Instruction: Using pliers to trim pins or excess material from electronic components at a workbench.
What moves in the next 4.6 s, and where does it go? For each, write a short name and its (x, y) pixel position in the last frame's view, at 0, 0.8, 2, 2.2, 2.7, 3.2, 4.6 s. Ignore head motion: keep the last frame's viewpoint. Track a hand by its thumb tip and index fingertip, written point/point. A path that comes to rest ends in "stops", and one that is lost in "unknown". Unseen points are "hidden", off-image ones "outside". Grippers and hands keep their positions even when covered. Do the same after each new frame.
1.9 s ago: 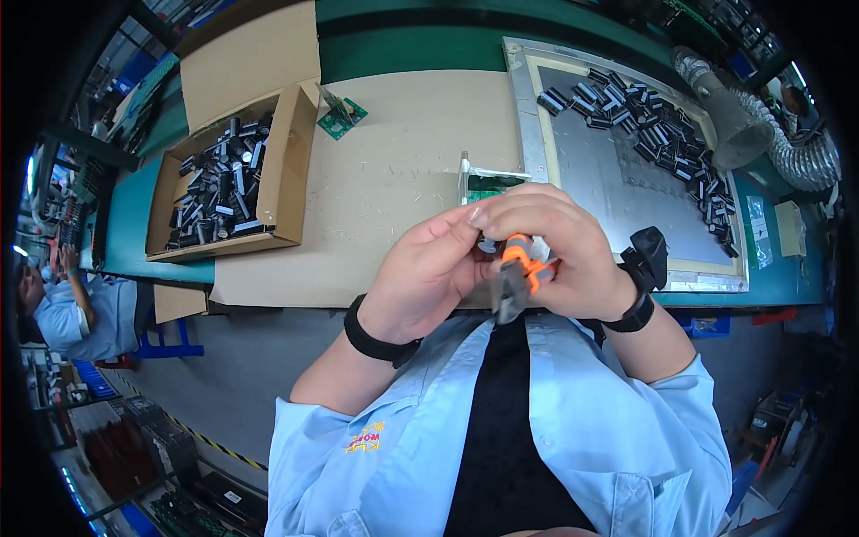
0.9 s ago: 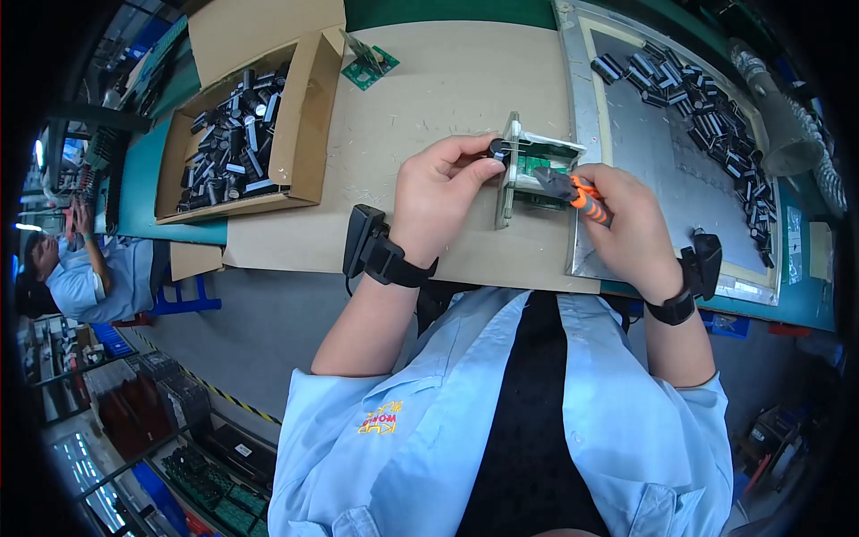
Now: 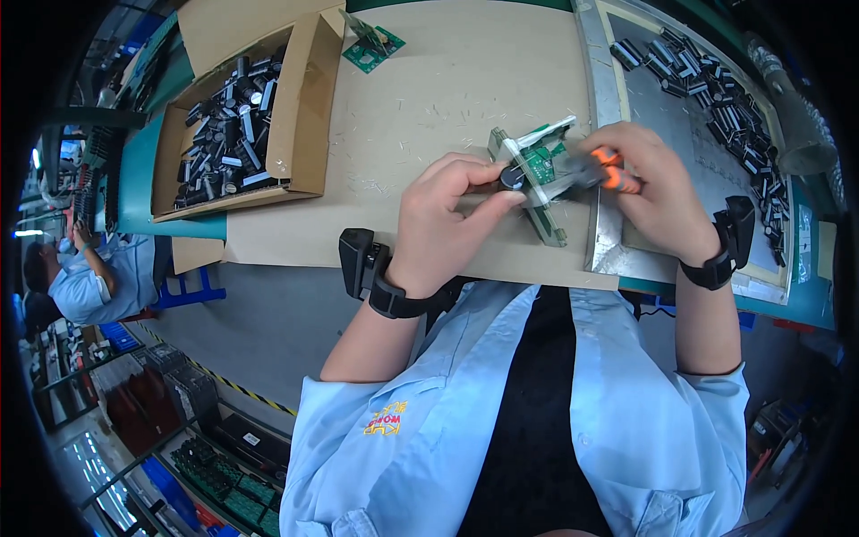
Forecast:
orange and grey cutting pliers: (601, 170) (689, 201) (587, 215) (591, 215) (595, 200) (662, 204) (570, 246)
black cylindrical capacitor: (511, 177) (519, 176) (522, 174) (523, 175) (504, 167) (258, 119) hidden
left hand: (513, 199)/(500, 172) (517, 200)/(507, 170) (521, 196)/(511, 168) (520, 196)/(512, 170) (506, 185)/(491, 156) (258, 128)/(236, 121) (573, 203)/(585, 175)
right hand: (614, 170)/(600, 144) (712, 240)/(654, 194) (587, 258)/(583, 250) (587, 259)/(585, 251) (598, 241)/(577, 230) (667, 238)/(638, 201) (599, 244)/(599, 193)

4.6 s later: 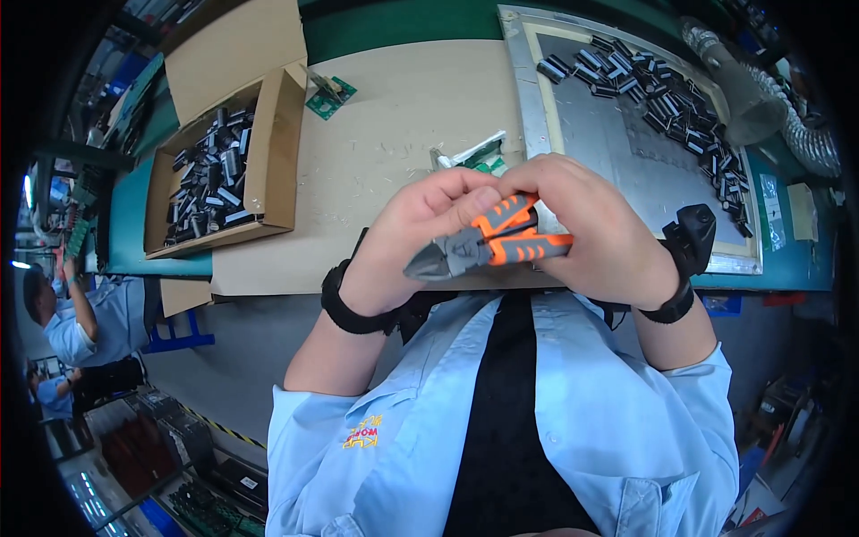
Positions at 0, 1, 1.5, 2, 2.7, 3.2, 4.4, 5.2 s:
orange and grey cutting pliers: (494, 242) (561, 194) (559, 218) (530, 225) (508, 205) (499, 208) (514, 201) (546, 200)
green circuit-board trimming jig: (475, 161) (481, 183) (477, 178) (479, 172) (481, 161) stops
black cylindrical capacitor: hidden (453, 189) (454, 183) (453, 173) (451, 153) (453, 151) (449, 149) (451, 169)
left hand: (489, 203)/(503, 180) (453, 205)/(444, 179) (453, 201)/(444, 168) (449, 189)/(444, 156) (444, 166)/(443, 140) (445, 165)/(447, 138) (444, 163)/(445, 143) (447, 185)/(439, 151)
right hand: (525, 237)/(508, 190) (553, 235)/(546, 191) (554, 259)/(546, 222) (525, 255)/(526, 249) (490, 228)/(498, 239) (475, 224)/(491, 243) (514, 196)/(492, 228) (539, 230)/(522, 211)

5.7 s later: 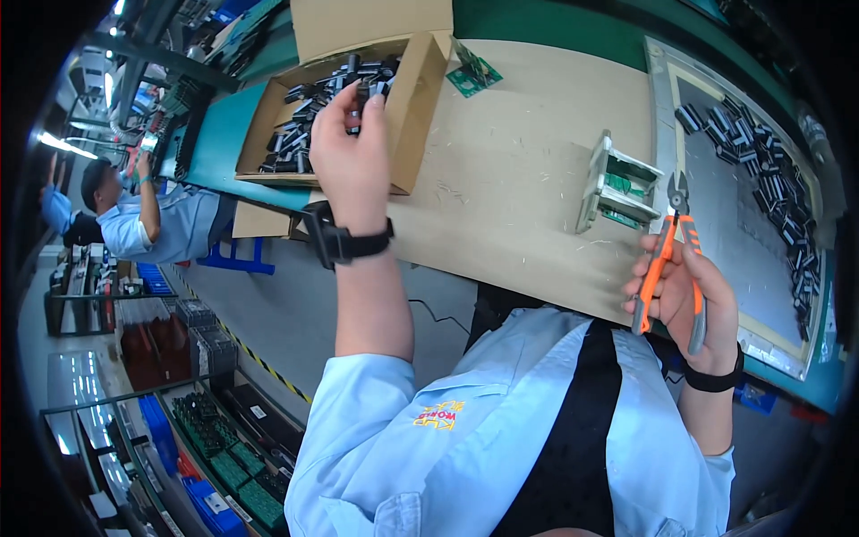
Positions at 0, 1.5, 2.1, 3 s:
orange and grey cutting pliers: (674, 248) (710, 157) (669, 156) (693, 210)
green circuit-board trimming jig: (616, 188) (616, 188) (616, 188) (600, 212)
black cylindrical capacitor: hidden (690, 176) (543, 154) (572, 205)
left hand: (384, 106)/(363, 90) (603, 213)/(598, 153) (540, 156)/(551, 136) (571, 222)/(565, 198)
right hand: (691, 243)/(646, 239) (698, 195)/(696, 167) (650, 189)/(647, 163) (666, 238)/(662, 192)

